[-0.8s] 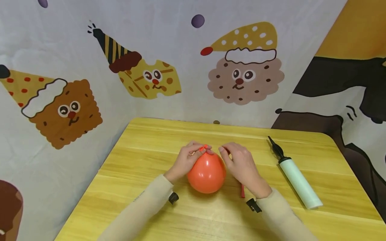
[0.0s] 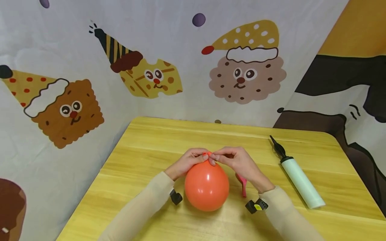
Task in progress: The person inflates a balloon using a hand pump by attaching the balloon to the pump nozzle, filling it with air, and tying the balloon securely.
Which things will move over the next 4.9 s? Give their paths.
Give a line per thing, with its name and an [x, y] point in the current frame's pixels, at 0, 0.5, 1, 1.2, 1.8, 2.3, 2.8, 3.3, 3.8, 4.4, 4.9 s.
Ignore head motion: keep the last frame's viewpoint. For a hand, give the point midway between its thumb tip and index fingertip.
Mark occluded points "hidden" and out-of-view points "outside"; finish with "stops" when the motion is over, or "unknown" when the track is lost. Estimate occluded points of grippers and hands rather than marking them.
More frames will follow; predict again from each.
orange balloon: [207, 185] [207, 189] [209, 186] [210, 187] [213, 185] [208, 181] [214, 179] [215, 176] [212, 177] [206, 186] [200, 190]
left hand: [213, 158] [217, 164] [217, 161] [219, 160] [224, 156] [213, 151] [217, 149] [216, 146] [212, 147] [212, 150] [213, 156]
right hand: [213, 158] [217, 163] [216, 160] [219, 159] [230, 160] [222, 161] [221, 151] [220, 147] [218, 149] [218, 154] [217, 157]

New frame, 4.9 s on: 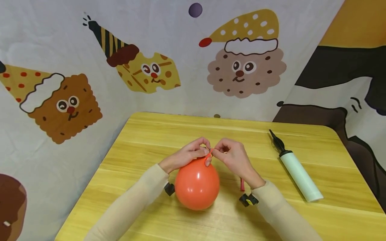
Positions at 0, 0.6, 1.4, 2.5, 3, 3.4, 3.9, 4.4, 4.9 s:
orange balloon: [197, 185] [194, 190] [203, 177] [201, 177] [201, 178] [200, 180] [199, 182] [199, 174] [198, 168]
left hand: [211, 151] [216, 160] [211, 151] [213, 154] [212, 158] [208, 159] [208, 161] [209, 160] [204, 154]
right hand: [215, 153] [213, 156] [214, 154] [214, 155] [213, 159] [212, 160] [213, 162] [212, 160] [214, 156]

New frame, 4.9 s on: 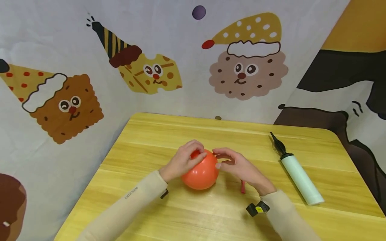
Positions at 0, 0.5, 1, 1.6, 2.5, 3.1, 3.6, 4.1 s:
orange balloon: [200, 170] [208, 164] [206, 155] [162, 139] [149, 126] [152, 114] stops
pink balloon: [243, 186] [243, 186] [243, 186] [243, 186] [243, 186] [243, 186] [254, 182] [240, 183]
left hand: [206, 156] [204, 145] [198, 153] [156, 135] [152, 131] [234, 177] [243, 187] [240, 175]
right hand: [216, 158] [218, 161] [218, 153] [236, 150] [254, 152] [294, 153] [300, 161] [298, 166]

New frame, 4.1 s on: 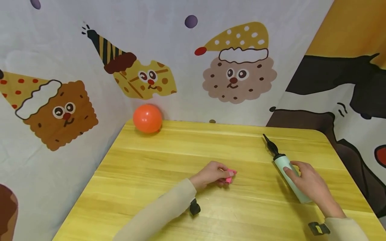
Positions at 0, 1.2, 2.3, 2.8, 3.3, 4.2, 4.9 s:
pink balloon: [230, 176] [195, 154] [189, 149] [192, 149] [196, 150] [196, 143] [192, 140]
mint green hand pump: [288, 171] [286, 165] [239, 183] [237, 182] [234, 179] [229, 178] [224, 178]
left hand: [234, 176] [202, 154] [194, 148] [198, 149] [202, 150] [199, 145] [199, 143]
right hand: [290, 165] [292, 168] [242, 186] [238, 185] [235, 181] [229, 179] [223, 178]

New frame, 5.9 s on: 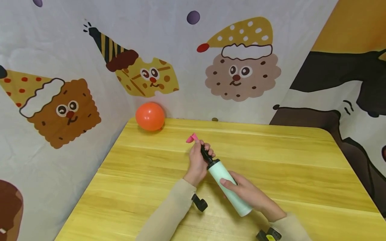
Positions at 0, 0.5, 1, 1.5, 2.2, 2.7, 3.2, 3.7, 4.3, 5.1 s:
pink balloon: [192, 138] [180, 127] [189, 135] [183, 134] [183, 125] [177, 122] [174, 123] [176, 125] [172, 128] [164, 129]
mint green hand pump: [224, 179] [218, 178] [216, 171] [213, 173] [213, 175] [208, 174] [212, 179] [209, 173] [213, 183] [212, 184]
left hand: [201, 141] [189, 133] [195, 132] [195, 136] [194, 137] [188, 134] [186, 135] [187, 137] [185, 140] [178, 140]
right hand: [222, 178] [218, 181] [216, 172] [213, 174] [213, 175] [210, 176] [212, 181] [209, 175] [213, 183] [214, 185]

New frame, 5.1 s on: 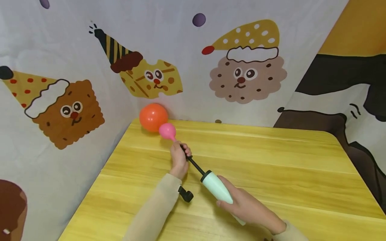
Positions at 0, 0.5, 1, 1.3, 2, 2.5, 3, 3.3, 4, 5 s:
pink balloon: [168, 131] [180, 132] [176, 131] [186, 134] [173, 129] [178, 131] [169, 130] [176, 136] [168, 130] [165, 132]
mint green hand pump: [216, 187] [210, 177] [222, 191] [217, 180] [219, 187] [212, 178] [217, 187] [212, 183] [218, 188] [214, 188]
left hand: [181, 142] [193, 145] [191, 145] [199, 148] [189, 143] [190, 144] [185, 145] [192, 150] [184, 143] [182, 147]
right hand: [218, 189] [210, 178] [223, 191] [217, 182] [221, 188] [213, 182] [218, 189] [211, 184] [219, 189] [214, 189]

